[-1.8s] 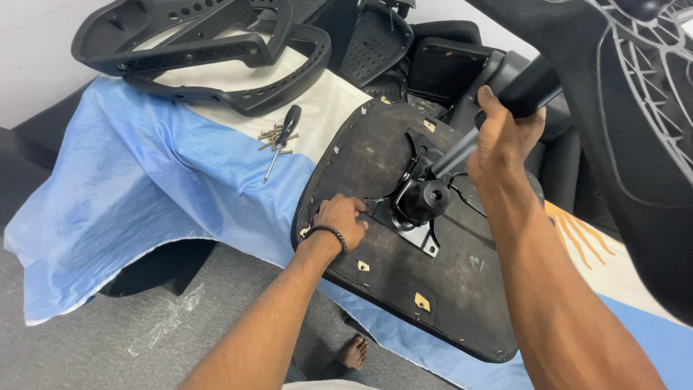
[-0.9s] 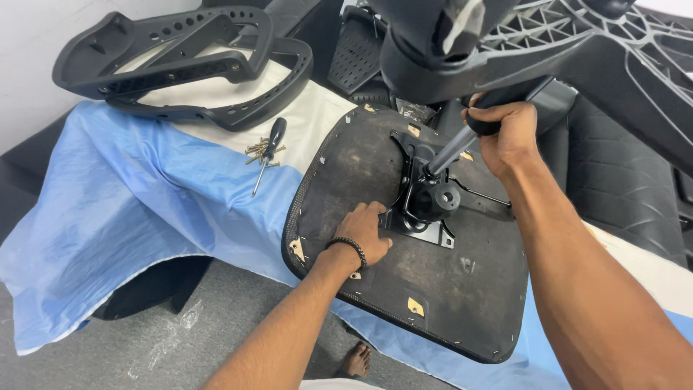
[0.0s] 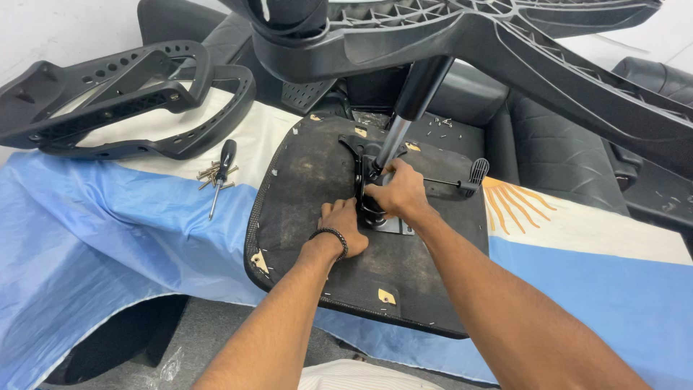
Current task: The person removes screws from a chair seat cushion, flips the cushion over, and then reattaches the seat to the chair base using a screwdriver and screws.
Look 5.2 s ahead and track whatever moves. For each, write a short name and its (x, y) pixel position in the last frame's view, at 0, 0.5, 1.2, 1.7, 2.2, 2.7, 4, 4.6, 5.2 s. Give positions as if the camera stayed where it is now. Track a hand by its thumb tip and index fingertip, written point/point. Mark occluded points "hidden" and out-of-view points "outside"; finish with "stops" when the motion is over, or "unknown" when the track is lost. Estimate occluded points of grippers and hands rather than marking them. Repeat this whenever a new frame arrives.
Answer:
black five-star chair base with gas lift and mounting plate: (422, 87) (446, 97) (462, 122) (445, 110) (418, 103) (413, 103) (422, 91) (421, 88) (415, 93)
left hand: (355, 240)/(354, 200) (383, 247)/(384, 208) (408, 195)/(398, 151) (435, 151)/(426, 129) (413, 143)/(401, 123) (412, 144)/(399, 124) (336, 206)/(326, 180) (330, 206)/(324, 184) (336, 205)/(324, 185)
right hand: (369, 188)/(384, 175) (415, 212)/(421, 187) (443, 222)/(449, 195) (433, 202)/(446, 181) (422, 189)/(429, 167) (423, 190)/(428, 168) (465, 218)/(450, 201) (437, 209)/(448, 180) (417, 183)/(440, 170)

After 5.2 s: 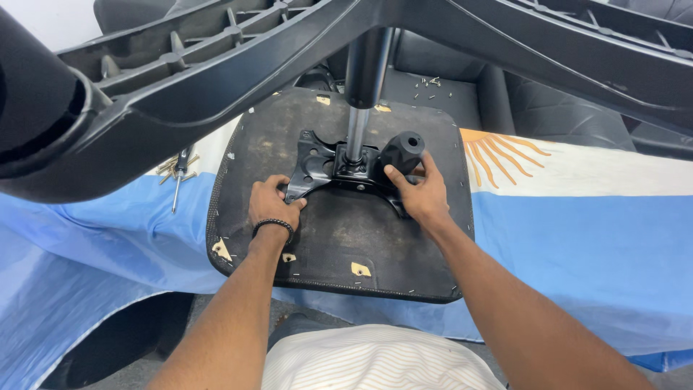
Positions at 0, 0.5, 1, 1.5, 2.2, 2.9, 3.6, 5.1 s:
left hand: (304, 204)/(289, 183) (300, 202)/(285, 183) (296, 207)/(281, 186) (297, 206)/(283, 186) (295, 206)/(285, 183) (300, 216)/(274, 187) (302, 231)/(283, 202) (190, 197)/(195, 192)
right hand: (384, 169)/(414, 150) (386, 194)/(417, 166) (381, 201)/(409, 166) (383, 210)/(409, 167) (387, 207)/(410, 167) (393, 232)/(409, 206) (384, 236)/(386, 228) (232, 211)/(240, 202)

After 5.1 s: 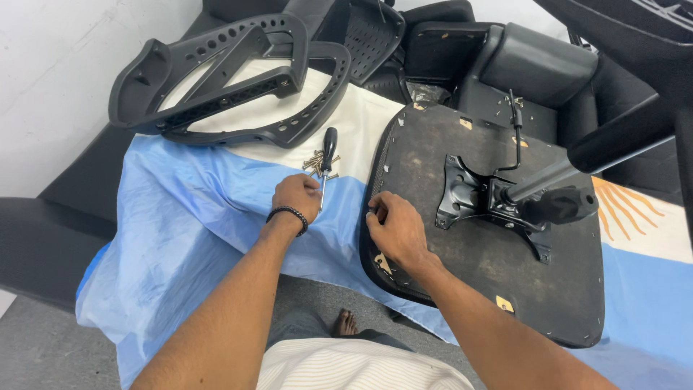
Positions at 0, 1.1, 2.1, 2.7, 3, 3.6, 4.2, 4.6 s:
black-handled screwdriver: (327, 160) (330, 160) (424, 147) (490, 135) (493, 128) (491, 122) (495, 115) (495, 106)
metal screw: hidden hidden (342, 160) (425, 149) (444, 157) (449, 150) stops
left hand: (315, 192)/(316, 186) (327, 172)/(324, 164) (338, 161)/(334, 160) (421, 156)/(433, 147) (441, 157)/(444, 151) (445, 153)/(449, 149) stops
right hand: (373, 216)/(375, 207) (325, 163)/(344, 167) (418, 154)/(428, 149) (483, 145)/(513, 127) (489, 139)/(521, 123) (488, 135)/(521, 119) (493, 129)/(522, 112) (493, 120)/(522, 100)

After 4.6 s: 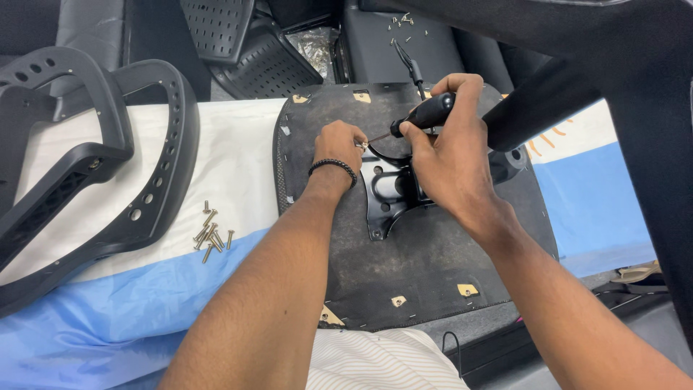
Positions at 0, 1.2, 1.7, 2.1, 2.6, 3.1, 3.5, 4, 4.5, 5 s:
black-handled screwdriver: (413, 122) (407, 116) (407, 115) (404, 114) (403, 113) stops
left hand: (359, 149)/(366, 141) (362, 150)/(367, 145) (363, 149)/(367, 144) (362, 149)/(365, 147) (364, 152)/(365, 147) (365, 153)/(364, 147) (364, 152)/(362, 144) (360, 151)/(366, 144) (373, 155)/(372, 144) (369, 147)/(372, 145)
right hand: (410, 122)/(440, 92) (405, 110)/(432, 79) (408, 109)/(433, 79) (405, 110)/(430, 78) (404, 107)/(429, 75) (398, 103)/(407, 73) (390, 88)/(408, 77) (409, 104)/(411, 73) (385, 97)/(421, 85) (408, 107)/(412, 72)

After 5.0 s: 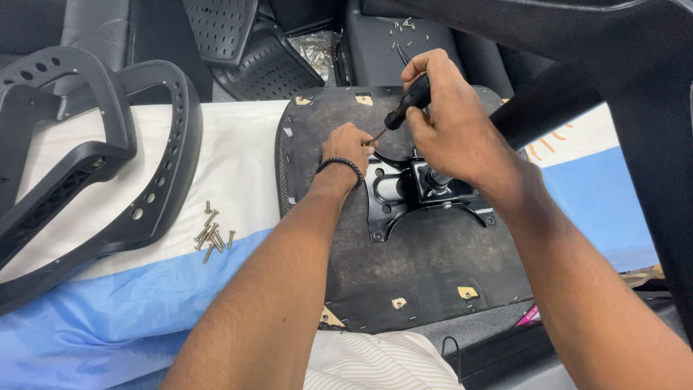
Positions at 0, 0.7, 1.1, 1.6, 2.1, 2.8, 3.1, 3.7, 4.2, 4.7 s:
black-handled screwdriver: (403, 109) (397, 110) (398, 112) (397, 115) (401, 115) (397, 113) (392, 112) stops
left hand: (372, 148)/(376, 146) (357, 152)/(369, 147) (349, 156)/(364, 137) (381, 141)/(385, 138) (378, 143)/(384, 148) (379, 139)/(385, 143) (378, 134)/(386, 138) (378, 137)/(379, 140) (375, 140)/(375, 145) (373, 140)/(371, 144)
right hand: (411, 108)/(414, 73) (400, 103)/(418, 83) (394, 95)/(437, 101) (400, 108)/(406, 72) (403, 97)/(422, 69) (390, 91)/(406, 67) (405, 97)/(404, 73) (393, 100)/(405, 80) (395, 108)/(394, 83) (399, 113)/(392, 89)

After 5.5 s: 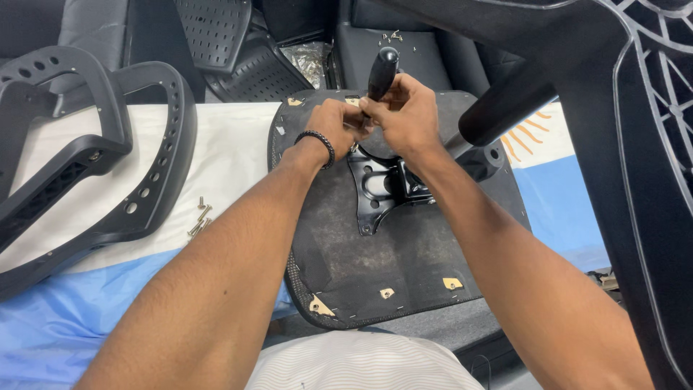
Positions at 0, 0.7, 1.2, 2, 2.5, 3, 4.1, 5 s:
left hand: (368, 132)/(372, 125) (365, 125)/(370, 125) (377, 129)/(371, 116) (372, 121)/(376, 122) (368, 121)/(373, 118) (375, 129)/(374, 123) (376, 124)/(375, 117) (373, 130)/(374, 95)
right hand: (363, 102)/(370, 93) (357, 104)/(361, 93) (358, 104)/(372, 99) (366, 100)/(366, 82) (370, 106)/(367, 88) (362, 114)/(369, 93) (370, 109)/(373, 88) (371, 107)/(381, 56)

